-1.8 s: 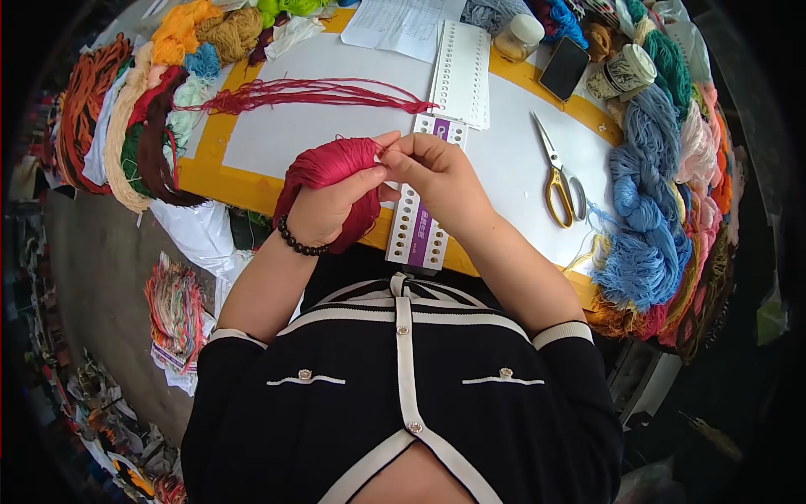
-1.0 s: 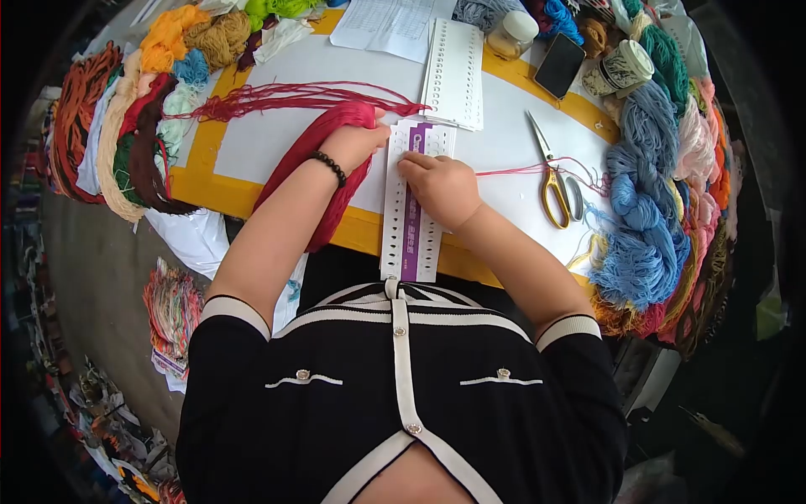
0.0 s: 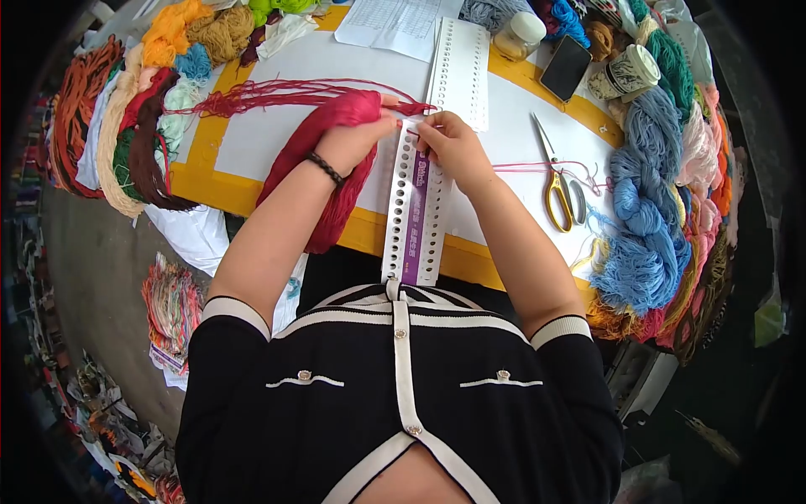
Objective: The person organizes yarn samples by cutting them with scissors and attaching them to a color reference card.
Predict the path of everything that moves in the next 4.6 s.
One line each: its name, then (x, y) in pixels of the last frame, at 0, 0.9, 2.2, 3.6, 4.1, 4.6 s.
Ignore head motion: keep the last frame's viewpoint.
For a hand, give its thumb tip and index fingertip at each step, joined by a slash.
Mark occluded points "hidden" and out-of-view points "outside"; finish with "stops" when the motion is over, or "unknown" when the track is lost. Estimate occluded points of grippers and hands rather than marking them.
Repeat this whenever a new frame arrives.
crimson yarn skein: (311, 136) (265, 168) (323, 185) (317, 141) (326, 138) (335, 147)
white and purple punched card: (417, 202) (511, 92) (458, 72) stops
left hand: (397, 123)/(401, 105) (252, 105)/(257, 89) (392, 188)/(399, 143) (397, 122)/(398, 117) (405, 127)/(408, 107) (419, 140)/(425, 116)
right hand: (423, 125)/(422, 131) (477, 133)/(472, 127) (384, 166)/(377, 170) (422, 127)/(420, 143) (418, 125)/(419, 139) (433, 126)/(429, 123)

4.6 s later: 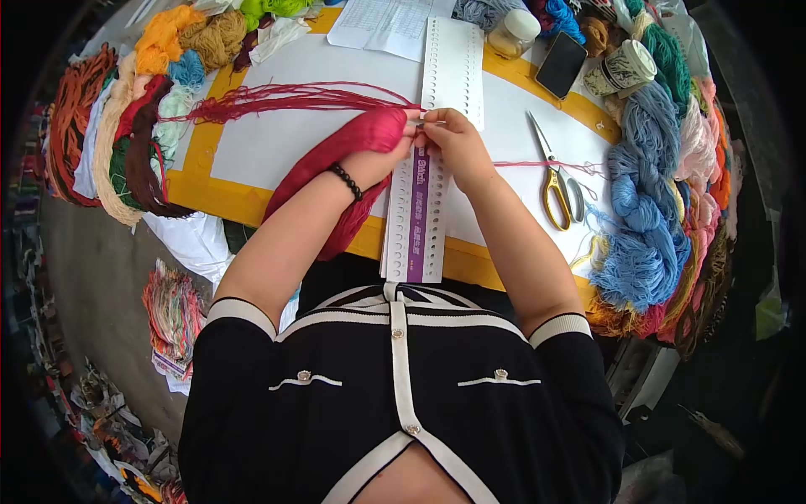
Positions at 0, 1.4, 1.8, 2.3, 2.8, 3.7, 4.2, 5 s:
crimson yarn skein: (330, 151) (306, 195) (302, 194) (301, 170) (307, 146) (305, 147) (311, 150) (278, 180)
white and purple punched card: (417, 202) (452, 73) (452, 73) (452, 73) (452, 73) (452, 73) (452, 73) hidden
white and purple punched card: hidden (408, 228) (408, 228) (408, 228) (409, 205) (408, 209) (411, 203) (454, 72)
crimson yarn strand: hidden hidden hidden (579, 164) (519, 164) (515, 162) (521, 156) hidden
left hand: (415, 142)/(421, 118) (364, 199)/(375, 157) (346, 192)/(366, 160) (333, 159)/(348, 129) (384, 137)/(383, 118) (388, 125)/(393, 108) (388, 138)/(392, 111) (321, 174)/(334, 151)
right hand: (428, 127)/(425, 125) (366, 185)/(360, 189) (409, 173)/(396, 174) (490, 137)/(486, 129) (404, 137)/(405, 147) (413, 133)/(409, 131) (452, 139)/(437, 124) (403, 145)/(403, 139)

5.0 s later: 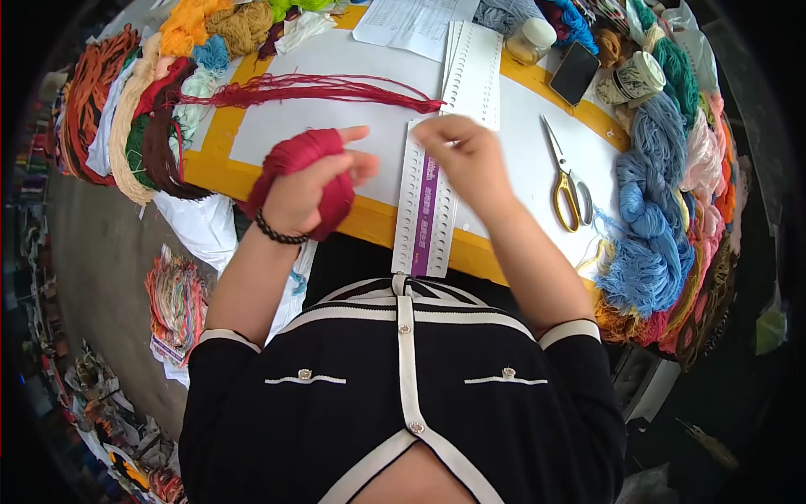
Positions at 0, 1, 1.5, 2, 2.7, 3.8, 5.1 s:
crimson yarn skein: (302, 160) (273, 161) (325, 138) (334, 133) (346, 140) (329, 161) (336, 169)
white and purple punched card: (427, 199) (427, 199) (426, 196) (427, 196) (426, 197) (474, 73) (474, 73)
left hand: (345, 157)/(358, 137) (278, 125)/(295, 106) (405, 119)/(407, 117) (414, 123)/(414, 108) (426, 138)/(432, 114) (377, 165)/(390, 139) (399, 171)/(411, 146)
right hand: (424, 135)/(424, 130) (608, 121)/(609, 117) (426, 127)/(425, 142) (426, 125)/(426, 140) (448, 125)/(441, 120) (398, 151)/(395, 149) (411, 158)/(401, 164)

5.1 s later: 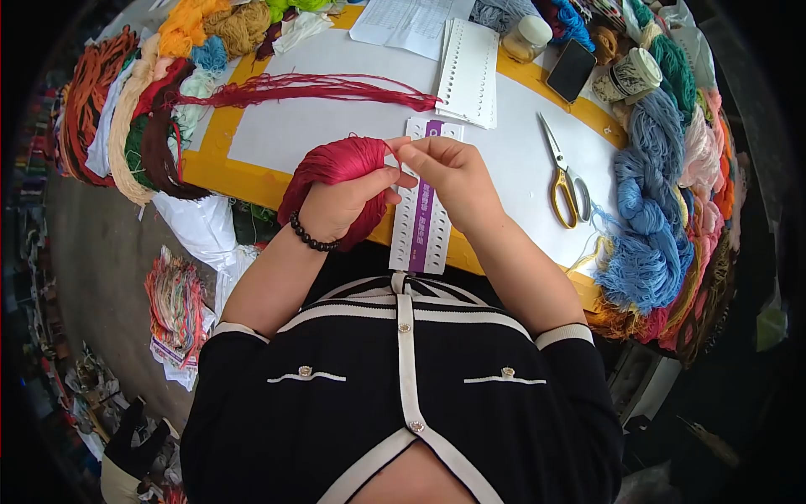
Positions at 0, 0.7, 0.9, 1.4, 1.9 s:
crimson yarn skein: (332, 166) (318, 151) (327, 139) (335, 131) (346, 119)
white and purple punched card: (424, 202) (424, 202) (424, 190) (428, 186) (435, 183)
crimson yarn strand: (392, 154) (585, 161) (533, 156) stops
left hand: (395, 168)/(408, 143) (335, 144)/(363, 113) (392, 112)/(397, 120) (414, 121)/(415, 108) (408, 109)/(412, 98)
right hand: (407, 155)/(398, 161) (493, 115)/(494, 112) (420, 129)/(421, 139) (428, 124)/(427, 138) (435, 123)/(435, 124)

